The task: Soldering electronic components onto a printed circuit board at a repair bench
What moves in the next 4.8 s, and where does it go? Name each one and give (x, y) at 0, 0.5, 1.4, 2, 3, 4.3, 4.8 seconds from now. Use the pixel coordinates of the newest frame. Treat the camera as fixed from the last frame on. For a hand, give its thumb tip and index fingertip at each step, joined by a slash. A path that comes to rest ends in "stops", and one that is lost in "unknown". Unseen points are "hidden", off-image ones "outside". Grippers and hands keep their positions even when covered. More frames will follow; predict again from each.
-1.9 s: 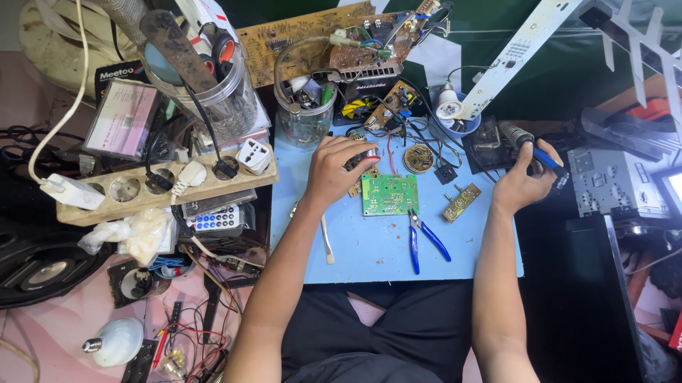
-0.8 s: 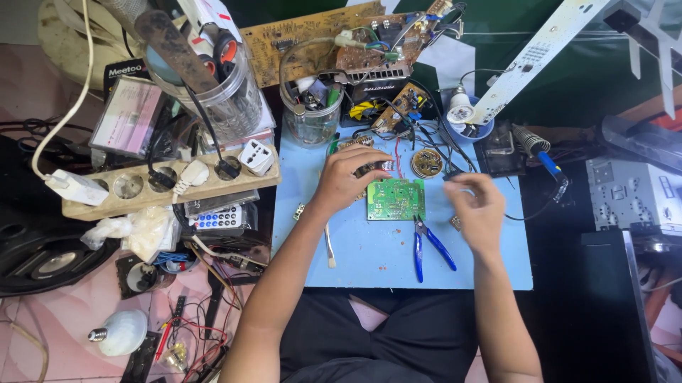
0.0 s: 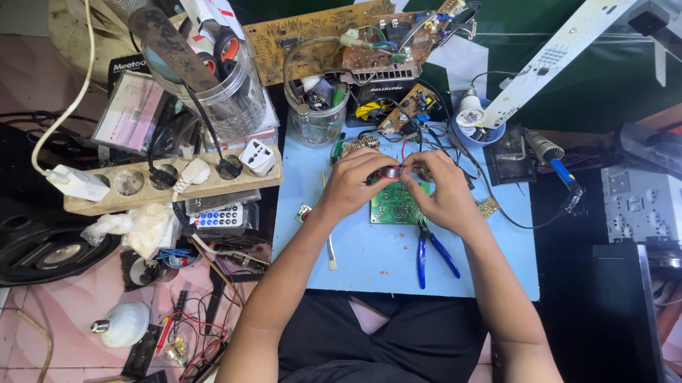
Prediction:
blue-handled soldering iron: (555, 164) (555, 164) (555, 164) (555, 164) (555, 164) (573, 180) (609, 209)
left hand: (398, 176)/(398, 165) (398, 177)/(398, 167) (397, 179)/(399, 169) (397, 181)/(397, 172) (395, 192)/(397, 181) (390, 180)/(395, 169) (393, 173)/(394, 159)
right hand: (404, 176)/(404, 167) (402, 183)/(401, 178) (406, 179)/(408, 179) (423, 177)/(425, 178) (412, 183)/(412, 181) (587, 180)/(580, 176) (642, 224)/(619, 215)

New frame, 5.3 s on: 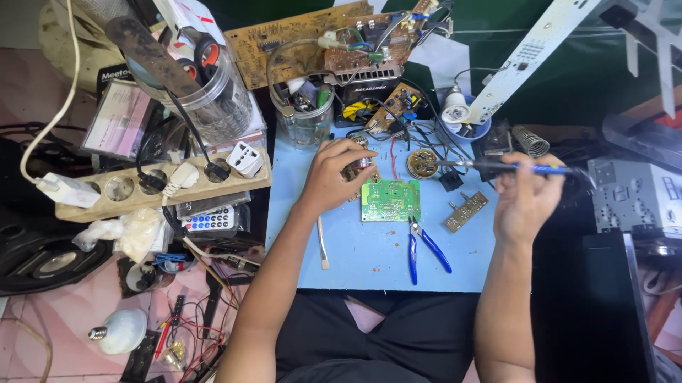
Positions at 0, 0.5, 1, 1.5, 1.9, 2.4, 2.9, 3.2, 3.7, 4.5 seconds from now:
blue-handled soldering iron: (509, 167) (472, 141) (463, 147) (459, 149) (441, 154) stops
left hand: (374, 168)/(376, 157) (365, 171)/(366, 159) (369, 179)/(368, 162) (371, 173)/(370, 161) (362, 174)/(365, 164) (357, 173)/(360, 165) (356, 168)/(360, 158) (357, 168)/(360, 158) (361, 174)/(364, 165) (364, 175)/(368, 168)
right hand: (531, 166)/(538, 167) (474, 135)/(474, 129) (461, 141)/(460, 140) (456, 144)/(457, 140) (438, 150)/(440, 148) (435, 149)/(437, 146) (432, 153)/(434, 145) (440, 149)/(443, 142) (440, 149)/(444, 147) (434, 148)/(441, 148)

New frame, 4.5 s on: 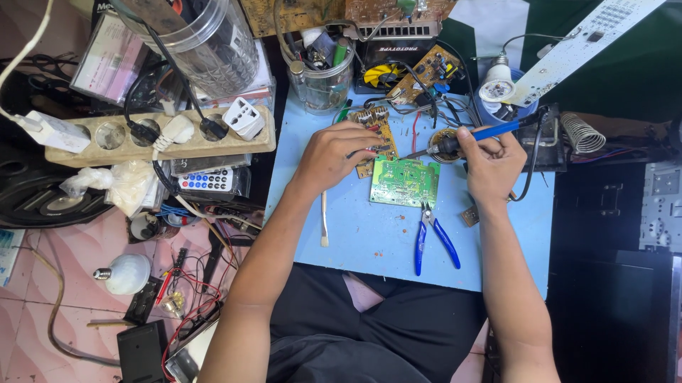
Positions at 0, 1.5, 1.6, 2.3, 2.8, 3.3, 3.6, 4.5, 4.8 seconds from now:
blue-handled soldering iron: (468, 137) (468, 137) (468, 137) (468, 137) (470, 137) (476, 136) (481, 137) stops
small red solder wire spool: (367, 150) (366, 149) (366, 149) (365, 149) (366, 149) (363, 141) (360, 138) stops
left hand: (375, 152)/(381, 145) (375, 151)/(380, 144) (375, 152)/(379, 144) (374, 151)/(380, 143) (376, 151)/(380, 144) (375, 145)/(380, 145) (375, 142)/(382, 141) stops
right hand: (462, 129)/(470, 131) (461, 130)/(470, 132) (461, 130)/(470, 132) (462, 129)/(470, 132) (464, 129)/(472, 132) (470, 127)/(476, 133) (478, 125)/(484, 133) stops

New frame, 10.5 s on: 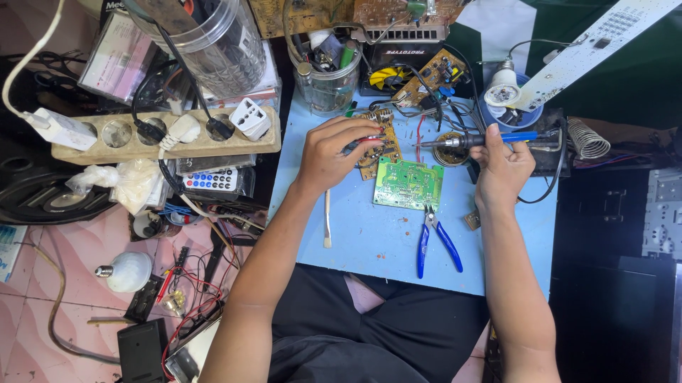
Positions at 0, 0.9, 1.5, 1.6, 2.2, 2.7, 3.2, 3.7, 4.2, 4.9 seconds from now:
blue-handled soldering iron: (489, 138) (490, 139) (489, 139) (489, 139) (489, 139) (489, 139) (490, 138) (489, 139) (485, 141) (469, 145)
right hand: (494, 131)/(490, 136) (493, 130)/(490, 136) (493, 130)/(489, 136) (493, 131)/(489, 136) (493, 130)/(489, 135) (493, 131)/(489, 136) (494, 129)/(489, 135) (492, 129)/(489, 135) (483, 128)/(485, 137) (464, 134)/(473, 142)

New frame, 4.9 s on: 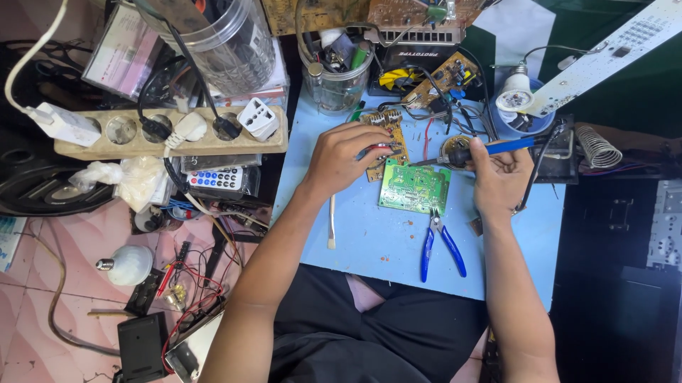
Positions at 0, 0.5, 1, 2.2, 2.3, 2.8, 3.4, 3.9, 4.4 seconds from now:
small red solder wire spool: (375, 148) (374, 150) (374, 151) (382, 162) (385, 163) (381, 159) stops
left hand: (390, 148)/(391, 144) (389, 150)/(391, 144) (391, 152)/(392, 146) (397, 162)/(398, 160) (399, 164)/(400, 161) (396, 159)/(396, 156) (395, 160)/(396, 157) (394, 161)/(399, 150) (393, 163)/(396, 151)

